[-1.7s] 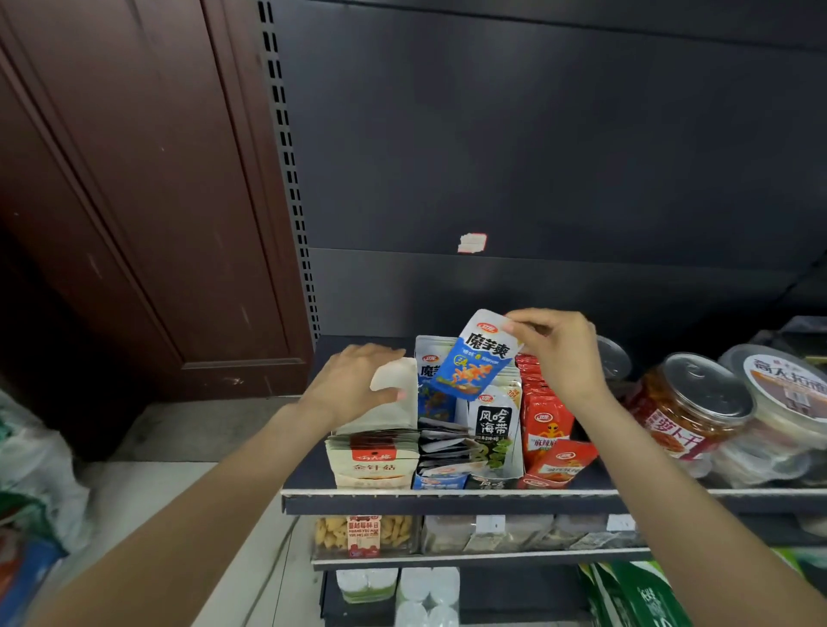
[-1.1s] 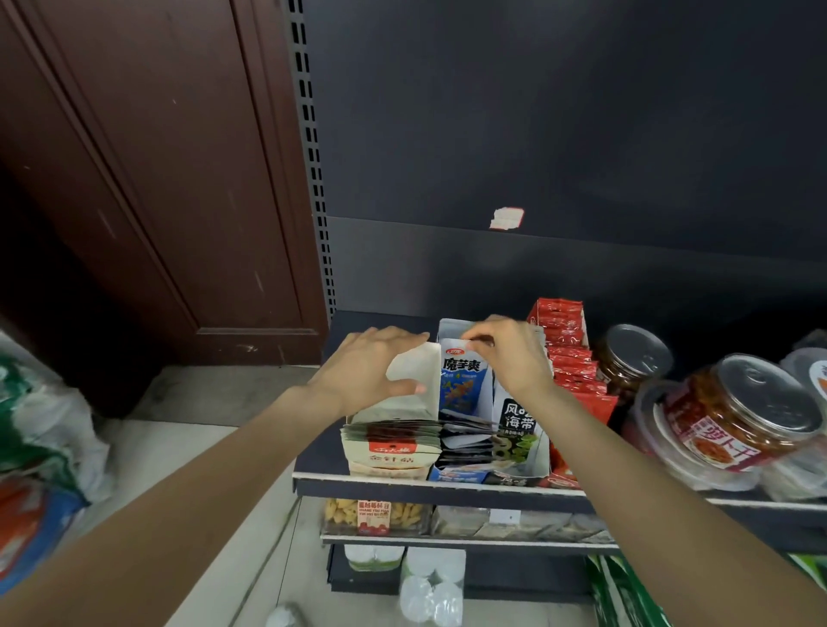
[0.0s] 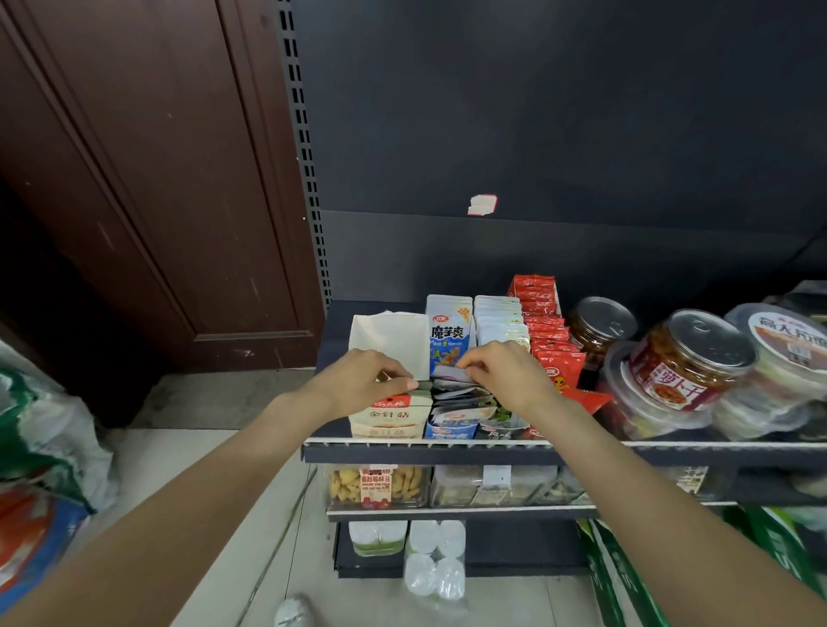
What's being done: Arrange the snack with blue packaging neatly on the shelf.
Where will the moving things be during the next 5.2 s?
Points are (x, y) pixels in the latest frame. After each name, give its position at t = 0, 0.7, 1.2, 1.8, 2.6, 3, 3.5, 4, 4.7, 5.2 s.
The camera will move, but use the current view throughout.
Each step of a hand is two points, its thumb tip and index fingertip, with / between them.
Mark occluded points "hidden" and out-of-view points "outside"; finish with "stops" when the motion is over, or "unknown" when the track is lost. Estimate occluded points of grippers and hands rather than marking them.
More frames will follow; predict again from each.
blue konjac snack packet: (451, 375) (483, 316) (491, 315) (483, 316) (474, 322) (468, 323) (456, 344) (449, 347) stops
blue konjac snack packet: hidden hidden hidden hidden hidden hidden hidden hidden (451, 384) (471, 366)
left hand: (414, 383)/(412, 378) (428, 312)/(428, 306) (436, 305)/(437, 297) (431, 319)/(424, 260) (420, 314)/(422, 313) (418, 356)/(412, 301) (414, 356)/(414, 301) (416, 351)/(414, 300) (410, 384)/(404, 370) (412, 384)/(406, 381)
right hand: (469, 366)/(454, 360) (545, 290)/(529, 284) (559, 302)/(547, 297) (514, 326)/(519, 288) (510, 306)/(506, 300) (491, 290)/(488, 290) (453, 316)/(451, 309) (457, 308)/(448, 305) (469, 372)/(457, 366) (478, 358)/(479, 362)

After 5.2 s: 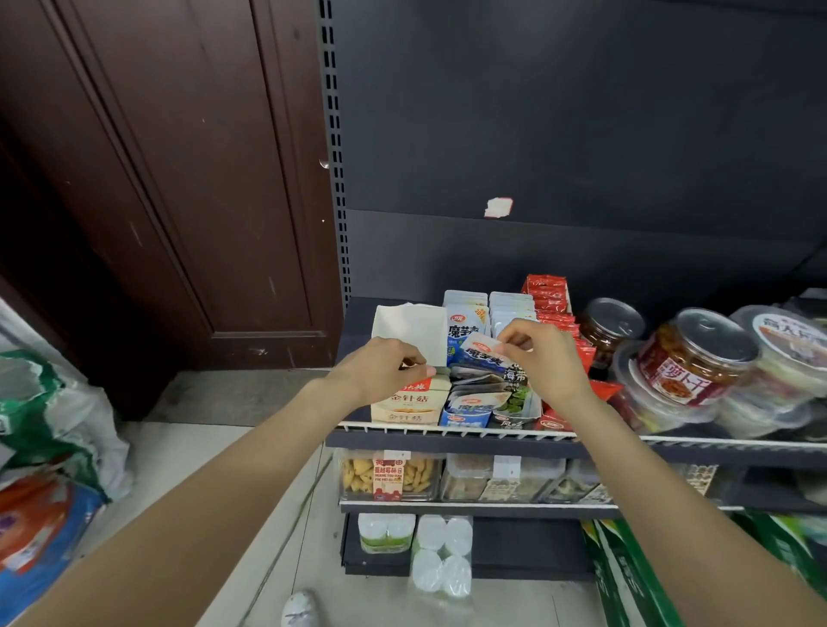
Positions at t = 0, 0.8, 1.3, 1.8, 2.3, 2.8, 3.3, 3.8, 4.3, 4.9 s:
blue konjac snack packet: (487, 354) (518, 306) (516, 288) (504, 288) (492, 299) (491, 302) (470, 333) (464, 339) stops
left hand: (432, 369)/(425, 368) (476, 304)/(480, 333) (465, 301)/(461, 280) (448, 296)/(448, 244) (441, 323)/(447, 290) (430, 315)/(430, 285) (424, 330)/(432, 298) (423, 331)/(431, 297) (432, 369)/(435, 350) (434, 372)/(435, 371)
right hand: (494, 347)/(496, 350) (580, 273)/(581, 278) (576, 283)/(570, 271) (554, 304)/(565, 257) (554, 294)/(544, 269) (529, 273)/(527, 271) (486, 303)/(478, 300) (477, 303)/(468, 304) (479, 364)/(475, 355) (479, 365)/(478, 364)

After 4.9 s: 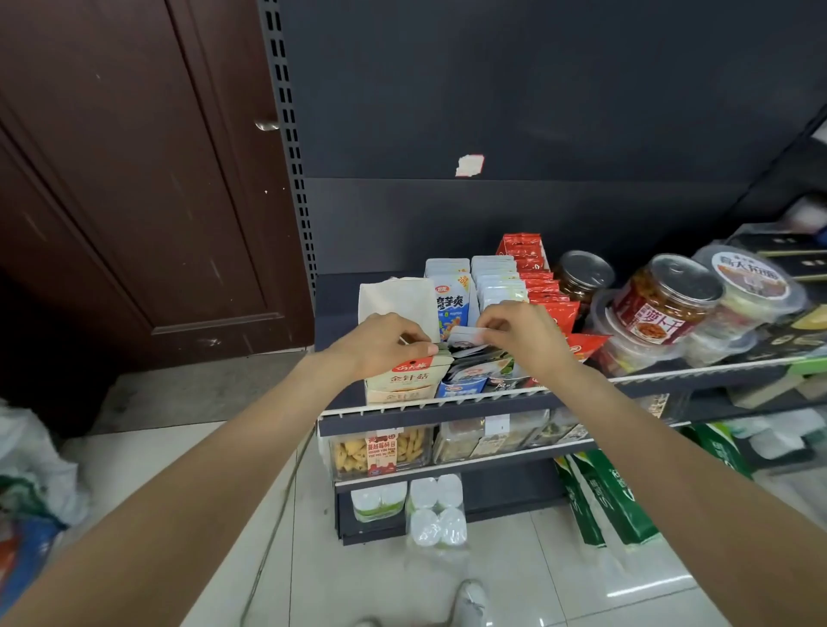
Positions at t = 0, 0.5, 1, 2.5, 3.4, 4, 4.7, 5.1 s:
blue konjac snack packet: (467, 336) (495, 286) (493, 256) (486, 265) (451, 310) stops
blue konjac snack packet: hidden hidden hidden hidden hidden (463, 341) (470, 309) (479, 243)
left hand: (435, 348)/(432, 346) (444, 295)/(442, 294) (433, 269)/(429, 247) (395, 279)/(404, 266) (392, 277)/(406, 279) (390, 276)/(406, 276) (389, 274)/(402, 275) (429, 250)/(428, 259)
right hand: (477, 334)/(475, 333) (535, 250)/(530, 248) (554, 259)/(543, 239) (517, 234)/(513, 229) (468, 273)/(457, 274) (460, 335)/(453, 330) (479, 278)/(475, 273) (515, 212)/(508, 208)

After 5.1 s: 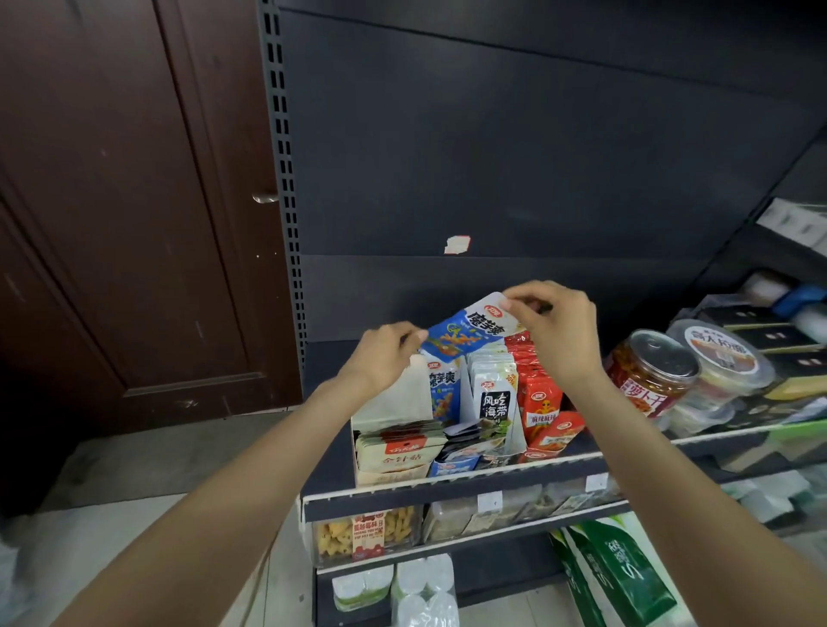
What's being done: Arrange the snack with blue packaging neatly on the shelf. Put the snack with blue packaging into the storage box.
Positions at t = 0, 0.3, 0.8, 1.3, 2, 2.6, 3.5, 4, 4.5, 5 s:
blue konjac snack packet: (472, 327) (465, 328) (463, 320) (448, 328) (481, 345) (446, 388) stops
blue konjac snack packet: hidden hidden hidden hidden hidden hidden (463, 427) (473, 404) (519, 382) (730, 434)
left hand: (422, 330)/(421, 336) (414, 327)/(416, 336) (413, 327)/(409, 280) (398, 346)/(398, 317) (383, 355)/(402, 351) (386, 351)/(401, 349) (429, 441)/(426, 405) (430, 436)/(426, 414) (485, 377)/(486, 383) (683, 405)/(689, 406)
right hand: (504, 300)/(498, 296) (507, 314)/(505, 313) (507, 341)/(512, 303) (514, 327)/(497, 301) (512, 319)/(507, 310) (458, 349)/(445, 349) (479, 418)/(462, 409) (496, 377)/(489, 376) (575, 358)/(571, 357) (793, 436)/(808, 441)

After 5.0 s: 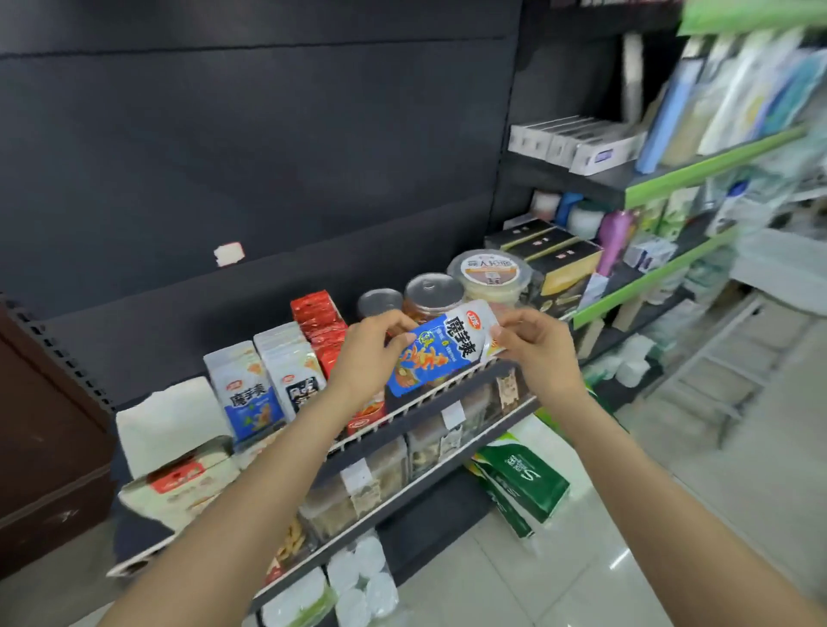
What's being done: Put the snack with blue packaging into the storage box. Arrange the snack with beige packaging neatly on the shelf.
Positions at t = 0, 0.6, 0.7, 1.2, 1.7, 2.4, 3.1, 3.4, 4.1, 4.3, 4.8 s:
blue konjac snack packet: (443, 346) (768, 320) (796, 310) outside outside (810, 253) (800, 269) (806, 257) hidden hidden hidden
left hand: (410, 336)/(418, 334) (729, 302)/(731, 304) (761, 294)/(766, 295) outside outside (783, 250)/(784, 245) (778, 261)/(769, 263) (782, 237)/(774, 239) (773, 235)/(760, 244) (750, 280)/(739, 291) (697, 372)/(687, 390)
right hand: (491, 329)/(493, 330) (825, 314)/outside outside outside outside outside (826, 271)/(818, 272) (824, 249)/(810, 251) (774, 236)/(757, 240) (756, 266)/(746, 271) (676, 348)/(662, 354)

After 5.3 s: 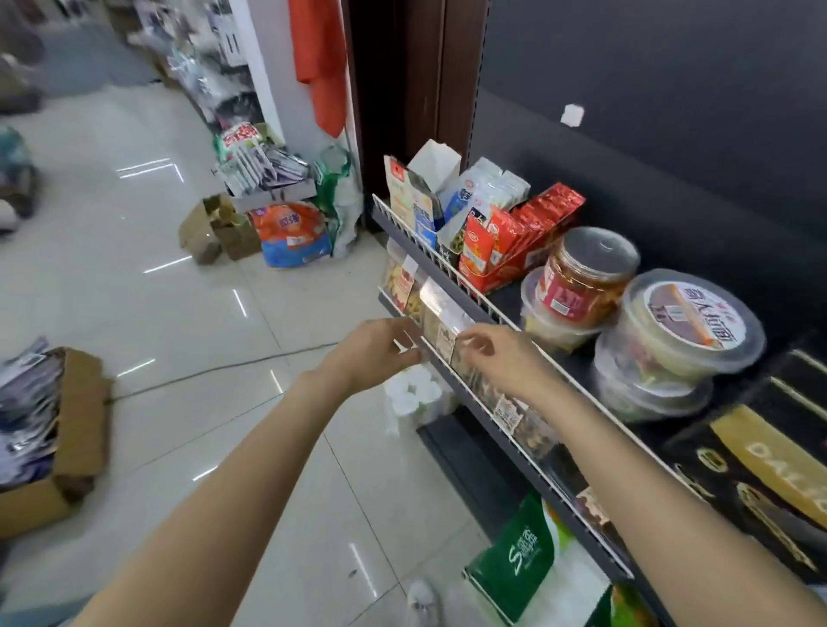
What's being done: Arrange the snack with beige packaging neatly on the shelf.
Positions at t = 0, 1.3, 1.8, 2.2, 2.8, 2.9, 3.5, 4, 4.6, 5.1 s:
blue konjac snack packet: hidden (418, 193) (418, 192) (417, 157) (411, 105) (410, 105) (395, 104) (411, 115) (445, 158) (452, 192)
left hand: (424, 350)/(420, 337) (403, 165)/(413, 167) (406, 162)/(409, 173) (404, 164)/(410, 171) (411, 103)/(413, 125) (405, 106)/(413, 115) (380, 104)/(388, 63) (400, 118)/(411, 119) (415, 168)/(446, 136) (410, 171)/(444, 140)
right hand: (460, 348)/(456, 336) (413, 185)/(426, 189) (425, 196)/(422, 193) (429, 148)/(431, 153) (419, 90)/(413, 82) (421, 96)/(421, 89) (408, 133)/(424, 105) (423, 119)/(421, 106) (466, 141)/(471, 141) (477, 172)/(476, 173)

